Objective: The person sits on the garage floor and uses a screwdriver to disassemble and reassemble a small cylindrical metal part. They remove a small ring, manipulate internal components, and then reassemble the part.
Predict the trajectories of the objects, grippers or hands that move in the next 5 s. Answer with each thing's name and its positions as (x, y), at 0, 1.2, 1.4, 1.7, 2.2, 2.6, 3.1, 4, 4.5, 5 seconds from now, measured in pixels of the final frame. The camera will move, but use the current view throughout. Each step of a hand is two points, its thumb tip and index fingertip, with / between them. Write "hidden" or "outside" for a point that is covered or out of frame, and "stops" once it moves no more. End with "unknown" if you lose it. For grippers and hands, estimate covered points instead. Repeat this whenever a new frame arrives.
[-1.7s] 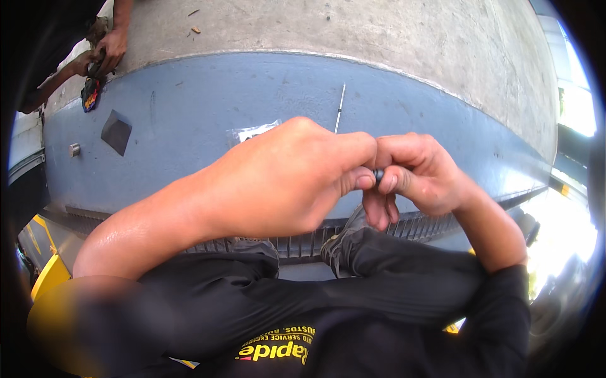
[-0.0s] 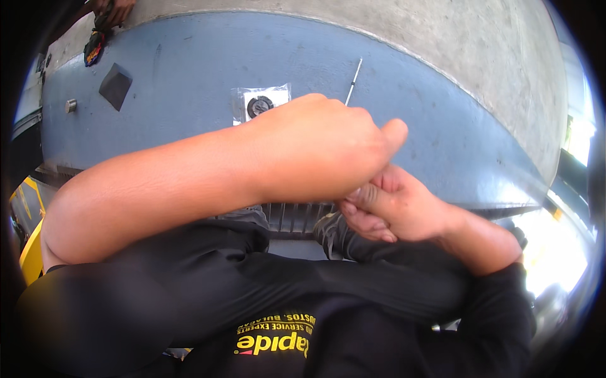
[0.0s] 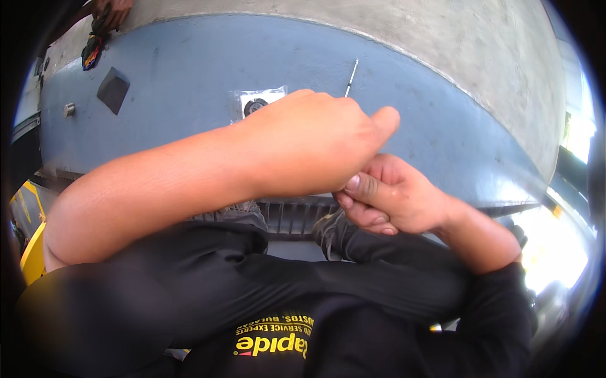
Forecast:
small cylindrical metal pin: hidden (372, 135) (367, 128) (374, 123) (311, 110) (277, 105) (266, 103) (311, 101) (308, 92) (288, 85)
screwdriver with black and teal handle: (348, 92) (348, 92) (348, 92) (348, 92) (348, 92) (348, 92) (349, 89) (364, 115) (401, 112) (374, 50)
small black rubber ring: hidden hidden hidden (391, 125) (368, 104) (362, 99) (363, 92) stops
left hand: (353, 158)/(364, 133) (371, 110)/(354, 113) (368, 109)/(352, 115) (370, 117)/(357, 122) (323, 84)/(321, 86) (276, 103)/(285, 111) (278, 91)/(286, 93) (323, 117)/(320, 115) (313, 102)/(314, 96) (301, 63)/(319, 69)
right hand: (344, 170)/(345, 210) (385, 152)/(388, 137) (400, 146)/(394, 141) (395, 130)/(386, 133) (385, 120)/(380, 121) (364, 103)/(362, 97) (335, 117)/(344, 105) (361, 167)/(350, 159) (392, 151)/(389, 153) (375, 115)/(354, 92)

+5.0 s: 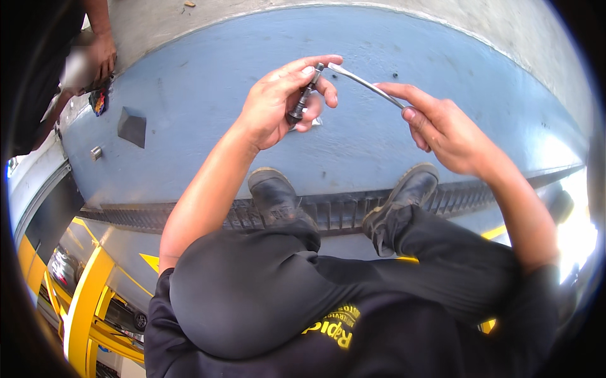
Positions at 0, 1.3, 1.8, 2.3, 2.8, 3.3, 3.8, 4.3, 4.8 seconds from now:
small cylindrical metal pin: (306, 94) (277, 99) (277, 106) (277, 109) (277, 113) (306, 119) (335, 137) (333, 155) hidden
screwdriver with black and teal handle: (396, 102) (327, 102) (343, 96) (354, 104) (356, 104) (388, 151) (392, 171) (374, 187) (377, 202)
left hand: (313, 68)/(337, 66) (271, 72)/(306, 82) (272, 79)/(310, 93) (273, 81)/(311, 94) (272, 86)/(312, 99) (298, 114)/(329, 124) (326, 144)/(335, 135) (318, 159)/(331, 145) (330, 182)/(336, 173)
right hand: (412, 116)/(385, 89) (408, 119)/(356, 89) (413, 119)/(359, 88) (427, 125)/(372, 93) (425, 130)/(369, 93) (428, 140)/(375, 118) (428, 151)/(385, 136) (417, 169)/(379, 154) (408, 193)/(369, 175)

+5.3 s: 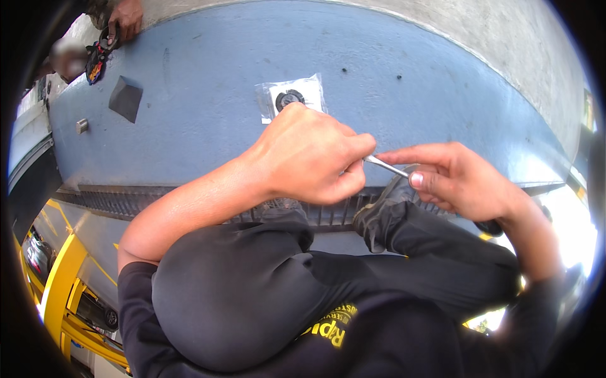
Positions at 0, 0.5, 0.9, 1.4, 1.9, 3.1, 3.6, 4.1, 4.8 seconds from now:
small cylindrical metal pin: hidden hidden hidden (357, 160) (359, 175) (351, 98) (359, 92) (346, 71) (323, 36)
screwdriver with black and teal handle: (407, 176) (405, 177) (396, 168) (398, 170) (400, 169) (486, 50) (494, 62) (494, 133) (452, 123)
left hand: (343, 161)/(344, 155) (346, 160)/(345, 152) (338, 150)/(338, 141) (356, 165)/(349, 151) (364, 182)/(358, 165) (353, 106)/(358, 92) (357, 98)/(362, 89) (355, 63)/(354, 73) (317, 30)/(319, 47)
right hand: (415, 180)/(386, 165) (410, 181)/(386, 167) (398, 173)/(375, 151) (406, 170)/(384, 163) (413, 161)/(403, 155) (399, 84)/(395, 87) (410, 85)/(406, 85) (396, 100)/(398, 97) (361, 77)/(348, 37)

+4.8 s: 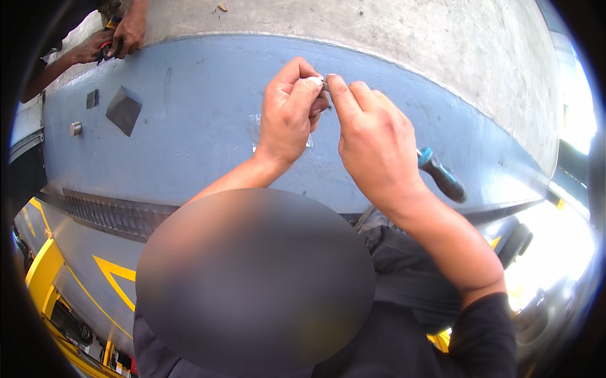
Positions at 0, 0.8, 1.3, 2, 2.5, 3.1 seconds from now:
small cylindrical metal pin: (319, 83) (322, 93) (325, 101) (341, 128) (384, 135) (332, 135)
screwdriver with black and teal handle: (419, 154) (423, 176) (371, 177) (315, 177) stops
small black rubber ring: hidden hidden hidden (354, 126) (388, 135) hidden
left hand: (315, 78)/(315, 92) (313, 88)/(321, 95) (316, 86)/(336, 91) (332, 133)/(335, 136) (384, 139)/(367, 139) (328, 134)/(329, 139)
right hand: (347, 118)/(339, 85) (344, 119)/(336, 113) (367, 113)/(366, 114) (380, 136)/(378, 129) (409, 145)/(406, 137) (370, 117)/(372, 108)

